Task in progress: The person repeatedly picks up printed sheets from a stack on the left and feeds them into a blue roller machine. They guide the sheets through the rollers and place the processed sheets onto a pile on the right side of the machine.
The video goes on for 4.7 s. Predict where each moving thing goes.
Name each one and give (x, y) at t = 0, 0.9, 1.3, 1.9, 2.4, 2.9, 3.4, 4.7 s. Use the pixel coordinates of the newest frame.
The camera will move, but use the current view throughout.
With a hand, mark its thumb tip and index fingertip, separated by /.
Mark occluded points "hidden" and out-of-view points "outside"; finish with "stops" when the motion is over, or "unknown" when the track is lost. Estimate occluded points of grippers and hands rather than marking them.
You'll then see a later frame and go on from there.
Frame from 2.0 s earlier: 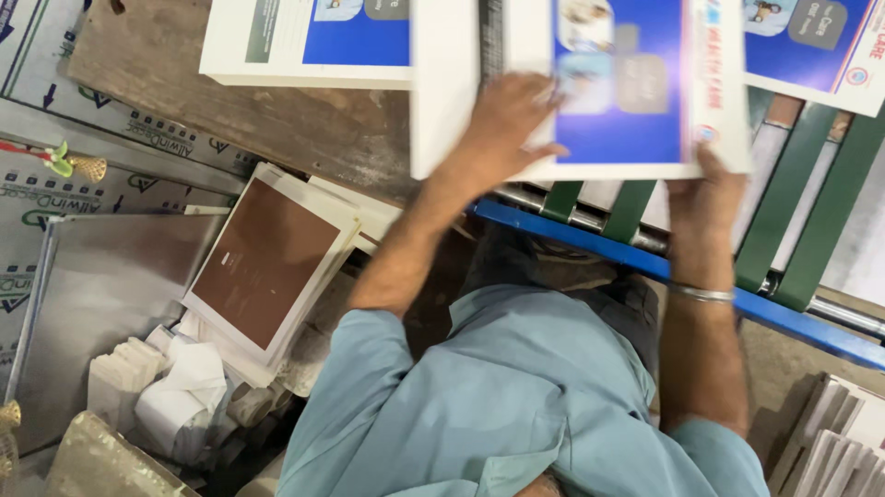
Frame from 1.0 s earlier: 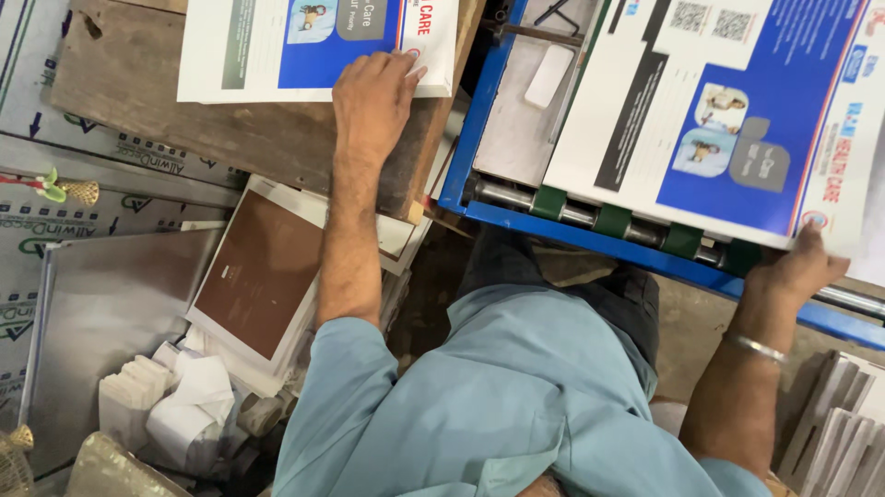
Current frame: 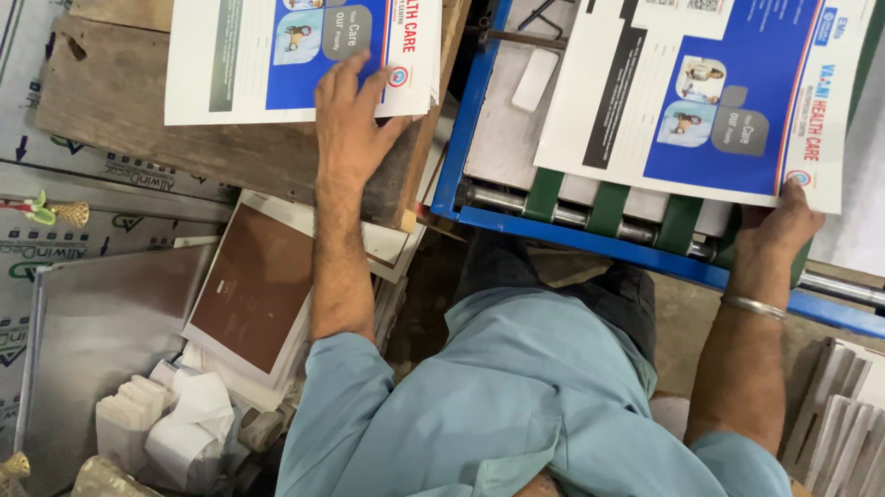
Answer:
blue and white printed sheet: (705, 76) (730, 24) (730, 24) (730, 24) hidden hidden hidden hidden
blue and white printed sheet: (304, 50) (301, 47) (338, 52) (650, 59) (714, 93) (692, 114) (706, 68) (758, 8)
blue and white printed sheet: hidden hidden (306, 48) (306, 48) (306, 48) (306, 48) (306, 48) (500, 78)
left hand: (413, 117)/(392, 74) (393, 130)/(385, 84) (421, 97)/(419, 57) (434, 126)/(418, 77) (403, 115)/(394, 72) (401, 110)/(398, 80) (400, 108)/(396, 79) (576, 181)/(576, 114)
right hand: (797, 168)/(805, 146) (749, 174)/(734, 171) (660, 146)/(642, 133) (780, 148)/(807, 113) (811, 209)/(830, 192) (779, 237)/(797, 215) (794, 168)/(800, 149) (648, 128)/(658, 95)

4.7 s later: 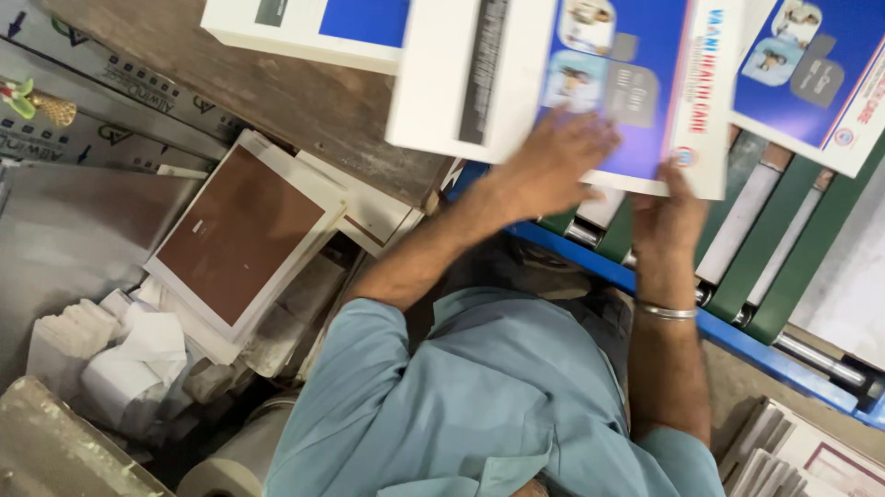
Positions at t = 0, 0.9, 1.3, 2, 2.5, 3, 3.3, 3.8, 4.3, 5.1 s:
blue and white printed sheet: (567, 72) (777, 128) (773, 147) outside outside outside outside outside hidden hidden
blue and white printed sheet: (311, 19) (311, 19) (311, 19) (311, 19) (311, 19) outside (469, 29) (686, 108) (757, 144) (720, 143)
left hand: (596, 194)/(611, 129) (464, 79)/(454, 43) (455, 86)/(450, 46) (457, 100)/(451, 55) (434, 81)/(425, 45) (408, 33)/(408, 6) (521, 112)/(539, 61) (480, 123)/(471, 68) (453, 90)/(448, 52) (456, 81)/(452, 48)
right hand: (674, 157)/(688, 129) (820, 252)/(832, 243) (754, 302)/(774, 286) (772, 243)/(768, 229) (743, 255)/(731, 246) (722, 240)/(712, 229) (658, 190)/(645, 168) (773, 212)/(800, 186) (798, 258)/(818, 241) (768, 261)/(785, 253)

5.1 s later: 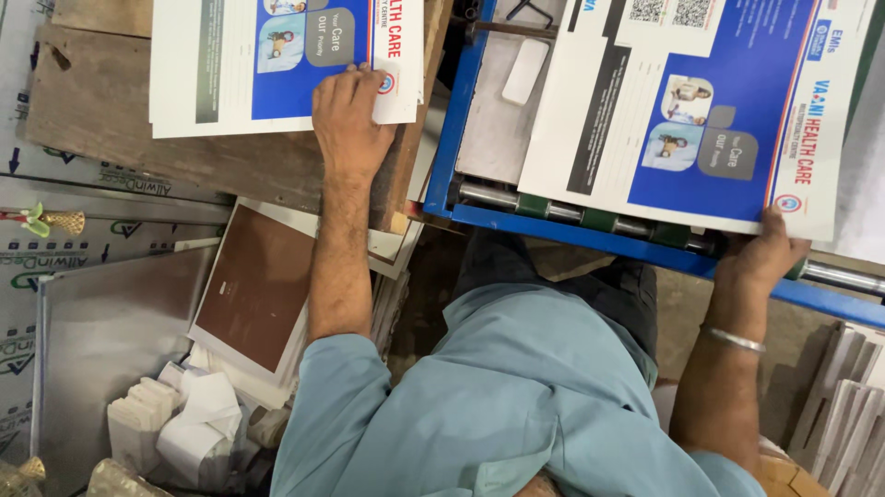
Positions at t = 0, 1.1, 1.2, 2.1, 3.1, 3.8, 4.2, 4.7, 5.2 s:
blue and white printed sheet: (691, 90) (715, 35) (715, 35) hidden hidden hidden hidden hidden hidden
blue and white printed sheet: (286, 55) (268, 41) (253, 43) (699, 59) (685, 117) (703, 72) (715, 41) stops
blue and white printed sheet: hidden hidden (284, 48) (284, 48) (284, 48) (284, 48) (284, 48) (272, 46) (271, 61)
left hand: (397, 101)/(382, 73) (356, 82)/(351, 54) (340, 48)/(337, 33) (408, 101)/(384, 51) (399, 98)/(379, 59) (406, 112)/(374, 64) (405, 110)/(370, 61) (360, 77)/(350, 45) (348, 64)/(339, 27)
right hand: (776, 201)/(795, 188) (726, 169)/(712, 159) (701, 160)/(688, 148) (818, 155)/(842, 127) (762, 258)/(782, 236) (782, 174)/(771, 159) (746, 191)/(732, 184) (704, 172)/(692, 162) (640, 158)/(625, 146)

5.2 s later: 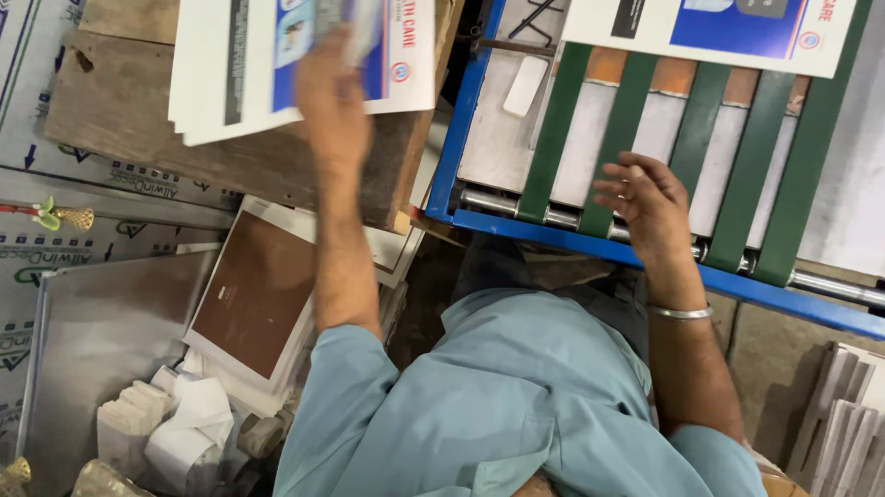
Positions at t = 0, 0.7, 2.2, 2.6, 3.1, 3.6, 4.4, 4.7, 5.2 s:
blue and white printed sheet: (283, 62) (658, 78) (690, 68) (704, 49) (704, 49) hidden hidden hidden hidden
blue and white printed sheet: (404, 58) (404, 58) (317, 68) (298, 75) (473, 81) (694, 83) (673, 131) (692, 115) (702, 94)
left hand: (356, 70)/(350, 34) (425, 104)/(403, 58) (409, 109)/(392, 75) (385, 106)/(381, 70) (558, 189)/(558, 125) (427, 108)/(405, 58) (404, 95)/(398, 61) stops
right hand: (634, 167)/(620, 156) (790, 147)/(812, 121) (785, 152)/(765, 145) (735, 169)/(724, 164) (600, 139)/(595, 115) (822, 158)/(840, 132) (754, 264)/(769, 246) (769, 240)/(786, 220) (773, 192)/(764, 180)

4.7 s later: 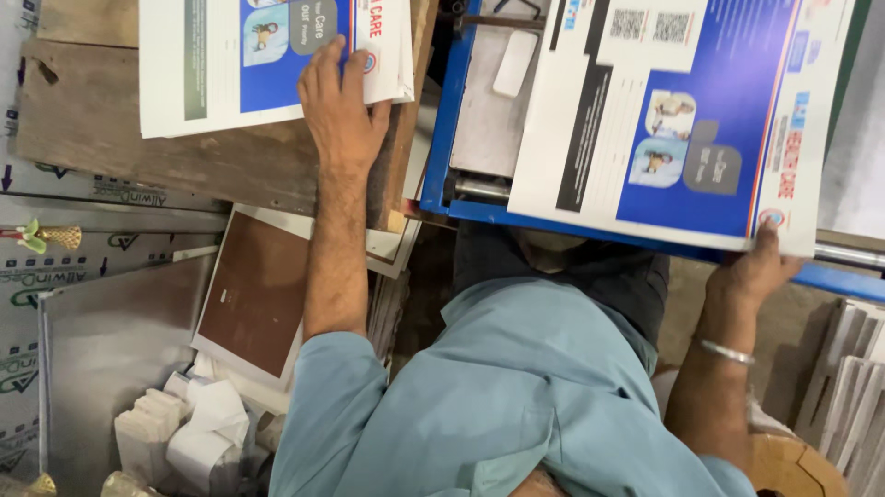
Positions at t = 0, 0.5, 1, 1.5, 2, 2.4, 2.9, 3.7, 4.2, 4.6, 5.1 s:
blue and white printed sheet: (680, 94) (689, 71) (721, 25) (721, 25) (721, 25) (721, 25) hidden hidden hidden hidden hidden
blue and white printed sheet: (274, 52) (274, 52) (274, 52) (274, 52) outside (474, 28) (673, 85) (668, 92) (665, 69) (682, 34) (682, 34)
blue and white printed sheet: hidden hidden hidden hidden hidden (263, 69) (263, 69) (263, 69) (263, 69) (263, 69) (336, 68)
left hand: (386, 92)/(364, 56) (385, 89)/(364, 54) (381, 93)/(361, 54) (381, 92)/(358, 55) (339, 65)/(331, 35) (526, 169)/(535, 118) (400, 106)/(380, 62) (388, 96)/(370, 79) (402, 99)/(361, 69) (387, 107)/(359, 72) (415, 118)/(421, 86)
right hand: (768, 216)/(785, 194) (770, 166)/(761, 153) (757, 211)/(743, 202) (717, 200)/(705, 191) (678, 175)/(664, 164) (568, 136)/(553, 114) (791, 127)/(819, 101) (774, 193)/(792, 176) (776, 128)/(768, 112) (744, 157)/(735, 153) (612, 156)/(598, 140)

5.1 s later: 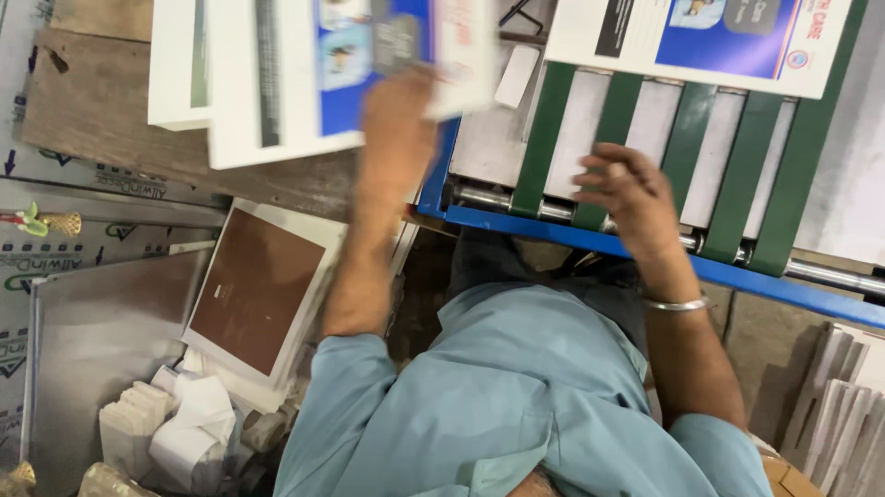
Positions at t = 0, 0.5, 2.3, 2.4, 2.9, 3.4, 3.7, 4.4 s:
blue and white printed sheet: (353, 66) (572, 87) (672, 90) (671, 86) (668, 48) (668, 48) (668, 48) hidden
blue and white printed sheet: (182, 58) (182, 58) (182, 58) (182, 58) (182, 58) (271, 76) (363, 88) (659, 80)
left hand: (425, 120)/(432, 89) outside/(550, 495) outside outside (429, 122)/(389, 53) (376, 85)/(367, 63) (468, 121)/(469, 86) (433, 103)/(399, 46)
right hand: (615, 166)/(602, 150) (704, 156)/(722, 128) (790, 162)/(799, 144) (789, 153)/(787, 133) (760, 176)/(742, 172) (721, 171)/(708, 165) (610, 160)/(593, 143) (796, 150)/(820, 123)

